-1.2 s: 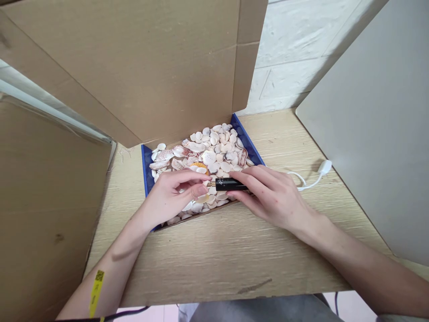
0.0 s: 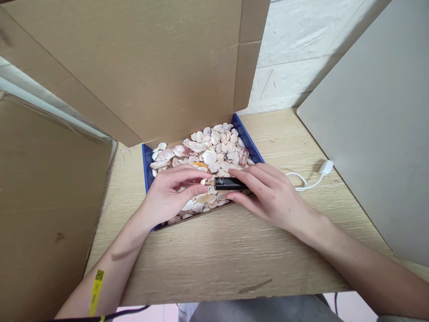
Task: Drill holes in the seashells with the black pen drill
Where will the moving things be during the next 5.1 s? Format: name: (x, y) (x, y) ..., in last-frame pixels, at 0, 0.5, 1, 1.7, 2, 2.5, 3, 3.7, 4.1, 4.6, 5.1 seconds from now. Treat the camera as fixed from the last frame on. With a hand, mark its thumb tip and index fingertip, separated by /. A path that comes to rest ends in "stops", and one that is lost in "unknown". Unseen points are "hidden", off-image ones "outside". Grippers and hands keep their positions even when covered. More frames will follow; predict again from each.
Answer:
black pen drill: (237, 183) (234, 180) (232, 179) (235, 182) (236, 184) (240, 181) (248, 174) (247, 175) (248, 175) stops
small white seashell: (204, 182) (200, 178) (198, 178) (202, 181) (203, 182) (200, 179) (196, 174) (198, 173) (198, 173) (199, 176) (202, 179)
left hand: (207, 187)/(213, 178) (205, 183)/(210, 174) (202, 182)/(208, 172) (206, 186)/(212, 177) (207, 189)/(215, 178) (205, 184)/(210, 175) (202, 178)/(203, 169) (199, 173)/(204, 166) (200, 175)/(204, 165) (203, 180)/(205, 172) (205, 184)/(208, 175)
right hand: (230, 197)/(229, 174) (234, 188)/(230, 167) (233, 193)/(231, 167) (231, 194)/(229, 169) (234, 194)/(231, 176) (238, 189)/(234, 174) (246, 180)/(242, 167) (244, 182)/(241, 167) (245, 182)/(242, 167) (248, 179)/(243, 164) (246, 177)/(246, 165)

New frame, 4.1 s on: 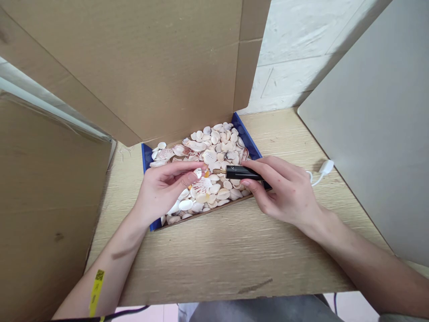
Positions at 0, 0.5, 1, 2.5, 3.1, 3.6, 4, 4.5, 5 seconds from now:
left hand: (200, 175)/(204, 165) (203, 180)/(205, 171) (205, 183)/(208, 174) (188, 175)/(190, 168) (164, 157)/(175, 158) (175, 167)/(187, 159) (170, 171)/(192, 165) (186, 172)/(199, 164) (186, 167)/(191, 162)

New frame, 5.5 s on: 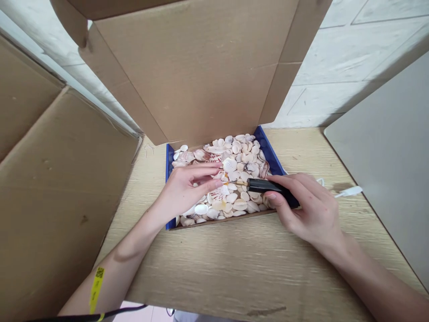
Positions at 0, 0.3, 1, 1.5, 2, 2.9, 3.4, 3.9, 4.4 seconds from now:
black pen drill: (270, 187) (270, 185) (272, 183) (271, 187) (273, 190) (272, 191) (265, 194) (266, 196) (260, 197)
pink speckled seashell: (219, 176) (221, 180) (225, 187) (225, 188) (227, 197) (226, 199) (227, 195) (229, 199) (225, 192)
left hand: (224, 182)/(224, 172) (226, 185)/(226, 177) (230, 194)/(227, 188) (229, 191)/(226, 188) (232, 205)/(226, 198) (233, 207)/(223, 200) (232, 202)/(226, 198) (234, 208)/(225, 200) (232, 198)/(224, 194)
right hand: (269, 192)/(268, 180) (267, 190)/(268, 176) (269, 188)/(273, 174) (260, 198)/(265, 175) (264, 195)/(268, 177) (266, 196)/(269, 173) (260, 204)/(260, 181) (267, 197)/(265, 190) (252, 205)/(254, 183)

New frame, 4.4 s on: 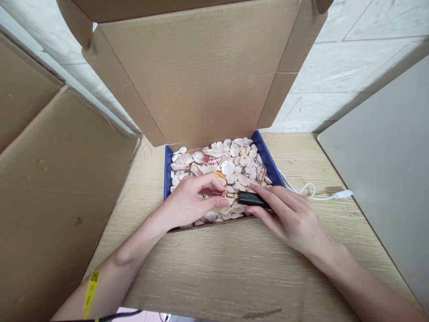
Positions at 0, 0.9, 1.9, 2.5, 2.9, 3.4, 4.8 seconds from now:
black pen drill: (258, 199) (257, 199) (263, 198) (266, 192) (266, 191) (267, 192) (270, 193)
pink speckled seashell: (225, 194) (225, 190) (226, 189) (218, 177) (220, 180) (222, 182) (223, 189)
left hand: (231, 201)/(223, 197) (233, 198)/(225, 191) (232, 197)/(229, 189) (223, 180)/(225, 174) (224, 184)/(226, 176) (225, 186)/(227, 178) (230, 197)/(227, 193)
right hand: (251, 207)/(252, 186) (251, 208)/(250, 186) (260, 199)/(259, 192) (259, 198)/(260, 179) (258, 197)/(260, 179) (258, 198)/(261, 181) (266, 199)/(269, 182)

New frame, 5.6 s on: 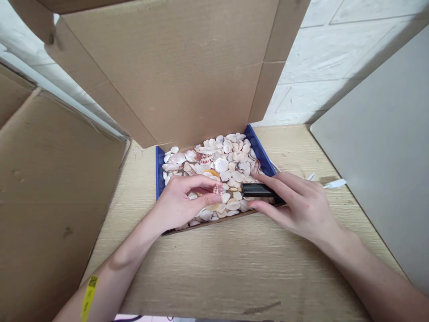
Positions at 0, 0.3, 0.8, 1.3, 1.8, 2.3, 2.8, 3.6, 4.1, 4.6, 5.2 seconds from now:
black pen drill: (263, 191) (264, 189) (261, 193) (254, 197) (252, 193) (251, 196) (253, 195) (252, 195) (257, 187) (258, 186) (263, 184)
pink speckled seashell: (218, 189) (219, 192) (218, 190) (219, 194) (219, 188) (220, 188) (219, 184) (217, 186) (212, 179) (214, 178) (220, 188)
left hand: (222, 195)/(223, 190) (225, 199)/(222, 194) (223, 197)/(223, 191) (224, 200)/(224, 191) (223, 195)/(225, 185) (221, 195)/(228, 187) (224, 196)/(224, 172) (214, 191)/(224, 177) (209, 183)/(217, 171) (213, 183)/(220, 169) (220, 194)/(225, 181)
right hand: (253, 200)/(256, 176) (262, 193)/(264, 185) (252, 200)/(259, 185) (246, 205)/(252, 188) (248, 201)/(245, 180) (246, 206)/(244, 183) (249, 204)/(245, 183) (248, 204)/(245, 183) (255, 196)/(250, 177) (255, 194)/(251, 174) (264, 189)/(260, 172)

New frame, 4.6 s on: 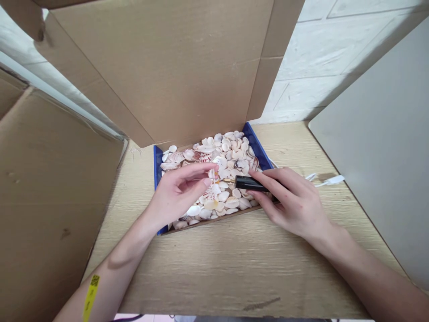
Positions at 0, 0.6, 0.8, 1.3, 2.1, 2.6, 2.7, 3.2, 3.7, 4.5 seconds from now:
pink speckled seashell: (212, 176) (219, 186) (218, 186) (212, 185) stops
left hand: (212, 181)/(218, 168) (219, 193)/(223, 179) (221, 193)/(225, 180) (215, 189)/(219, 182) (215, 191)/(219, 183) (213, 188)/(219, 181) stops
right hand: (254, 191)/(249, 172) (262, 187)/(258, 170) (259, 187)/(255, 169) (253, 192)/(250, 172) (258, 189)/(257, 175) (259, 188)/(257, 175) (259, 188)/(256, 175) (260, 188)/(259, 172) (252, 195)/(250, 175) (252, 197)/(251, 178)

